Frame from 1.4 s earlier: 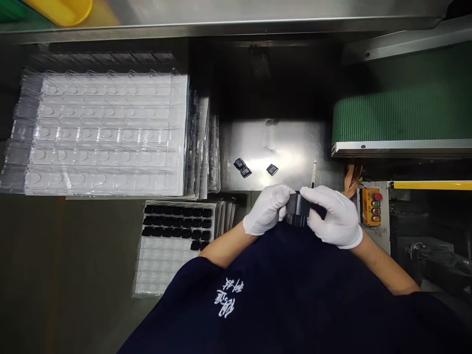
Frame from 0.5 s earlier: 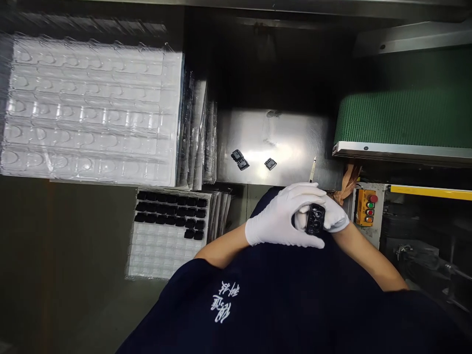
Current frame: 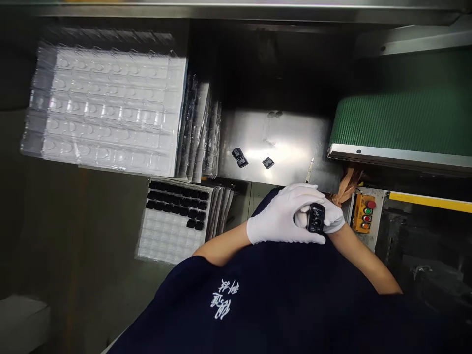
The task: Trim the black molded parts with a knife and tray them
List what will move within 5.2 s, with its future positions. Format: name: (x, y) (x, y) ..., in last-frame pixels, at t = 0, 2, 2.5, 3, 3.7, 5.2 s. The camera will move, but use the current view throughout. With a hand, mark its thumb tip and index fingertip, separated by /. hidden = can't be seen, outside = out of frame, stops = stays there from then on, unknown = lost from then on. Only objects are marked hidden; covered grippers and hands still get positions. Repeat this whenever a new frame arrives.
black molded plastic part: (316, 218) (181, 220) stops
black molded plastic part: (268, 163) (268, 163) hidden hidden (281, 184) (280, 204)
left hand: (323, 247)/(328, 204) (240, 181)/(241, 188) unknown
right hand: (309, 220)/(293, 210) (260, 193)/(261, 188) (302, 196)/(300, 191) (294, 183)/(292, 181) (267, 191)/(276, 190) (257, 217)/(255, 196)

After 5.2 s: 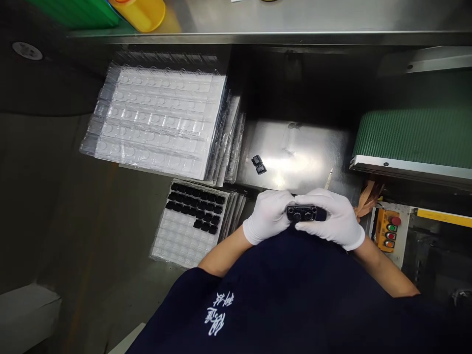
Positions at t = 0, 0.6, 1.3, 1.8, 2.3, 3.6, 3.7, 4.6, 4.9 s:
black molded plastic part: (306, 213) (311, 214) (301, 211) (299, 208) (312, 216) (264, 192) (240, 168) (184, 163) (186, 163)
left hand: (301, 207)/(291, 214) (303, 201)/(300, 213) (293, 194)/(291, 206) (291, 190)/(282, 215) (320, 241)/(321, 199) (257, 182)/(252, 194) (237, 162)/(233, 179) (173, 162)/(184, 172) (229, 177)/(231, 190)
right hand: (295, 224)/(294, 203) (313, 214)/(305, 210) (305, 207)/(299, 197) (307, 209)/(290, 201) (319, 221)/(300, 208) (281, 195)/(268, 185) (277, 186)/(279, 171) (228, 189)/(236, 189) (264, 193)/(268, 193)

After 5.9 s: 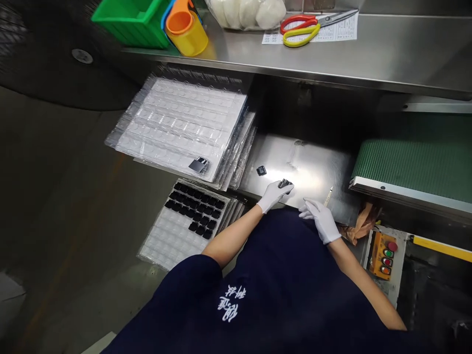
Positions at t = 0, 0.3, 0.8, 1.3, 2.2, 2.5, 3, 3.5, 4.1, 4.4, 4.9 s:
black molded plastic part: (285, 184) (303, 203) (295, 212) (290, 213) (290, 219) (299, 214) (309, 226) (300, 223) (298, 225) (291, 221) (306, 225)
left hand: (294, 186)/(288, 191) (302, 197)/(293, 209) (292, 222)/(292, 223) (295, 222)/(288, 232) (300, 230)/(286, 236) (287, 216)/(275, 227) (292, 212)/(297, 215) (298, 215)/(280, 230) (289, 209)/(287, 224) (285, 203)/(277, 225) (304, 233)/(300, 213)
right hand: (306, 202)/(302, 200) (302, 206)/(296, 206) (296, 214)/(297, 220) (284, 239)/(297, 235) (299, 231)/(303, 243) (302, 226)/(298, 208) (300, 231)/(306, 217) (305, 218)/(300, 214) (312, 213)/(297, 220) (302, 220)/(290, 207) (305, 235)/(299, 221)

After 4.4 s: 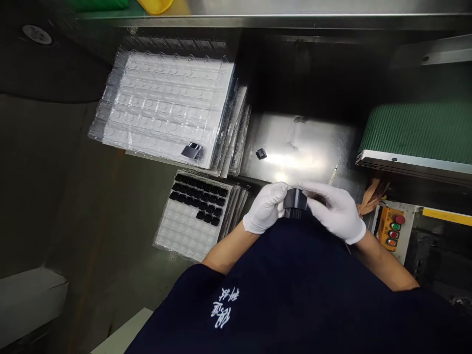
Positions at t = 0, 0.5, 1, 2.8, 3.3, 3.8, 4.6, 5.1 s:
black molded plastic part: (296, 203) (311, 205) (319, 215) (192, 211) stops
black molded plastic part: (261, 153) (261, 153) (261, 153) (261, 153) (262, 153) (276, 167) (296, 182) (308, 188)
left hand: (288, 182)/(281, 206) (311, 212)/(306, 191) (327, 244)/(332, 199) (247, 185)/(246, 191) (265, 141)/(267, 151) (285, 167)/(278, 166) (304, 181)/(290, 186) (292, 178)/(289, 195)
right hand: (307, 199)/(293, 186) (312, 214)/(304, 201) (324, 218)/(304, 208) (272, 193)/(273, 192) (304, 202)/(303, 198) (307, 196)/(304, 194) (301, 185)/(294, 190) (313, 190)/(292, 198)

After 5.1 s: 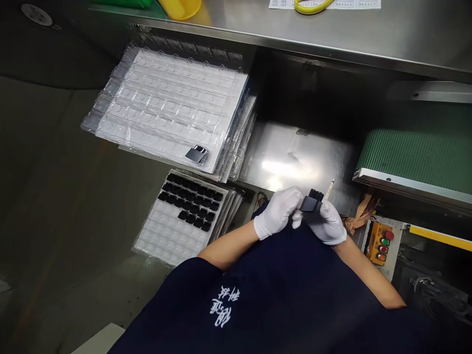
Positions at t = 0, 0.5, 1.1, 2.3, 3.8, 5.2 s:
black molded plastic part: (312, 202) (306, 208) (297, 204) (309, 215) (305, 218) (325, 227)
left hand: (302, 192)/(296, 208) (310, 219)/(305, 224) (298, 216)/(297, 225) (319, 222)/(297, 240) (302, 199)/(302, 212) (330, 258)/(339, 214)
right hand: (321, 206)/(298, 210) (318, 208)/(312, 226) (295, 232)/(303, 230) (328, 189)/(330, 208) (317, 216)/(310, 212) (334, 233)/(307, 220)

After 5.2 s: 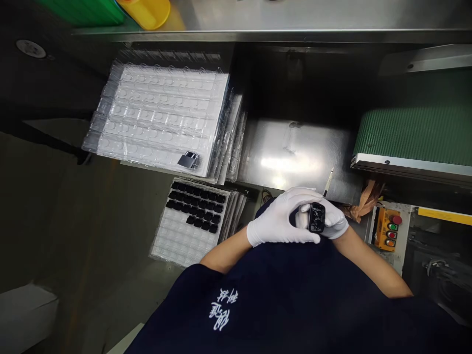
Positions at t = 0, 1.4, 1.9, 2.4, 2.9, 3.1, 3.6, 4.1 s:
black molded plastic part: (316, 217) (176, 153) (174, 155) (169, 157) stops
left hand: (322, 249)/(327, 204) (159, 155)/(163, 166) (204, 161)/(184, 157) (243, 195)/(247, 196) (317, 222)/(313, 223) (407, 257)/(400, 254) outside outside
right hand: (323, 223)/(299, 212) (288, 196)/(284, 180) (268, 192)/(264, 180) (295, 210)/(296, 201) outside outside outside outside

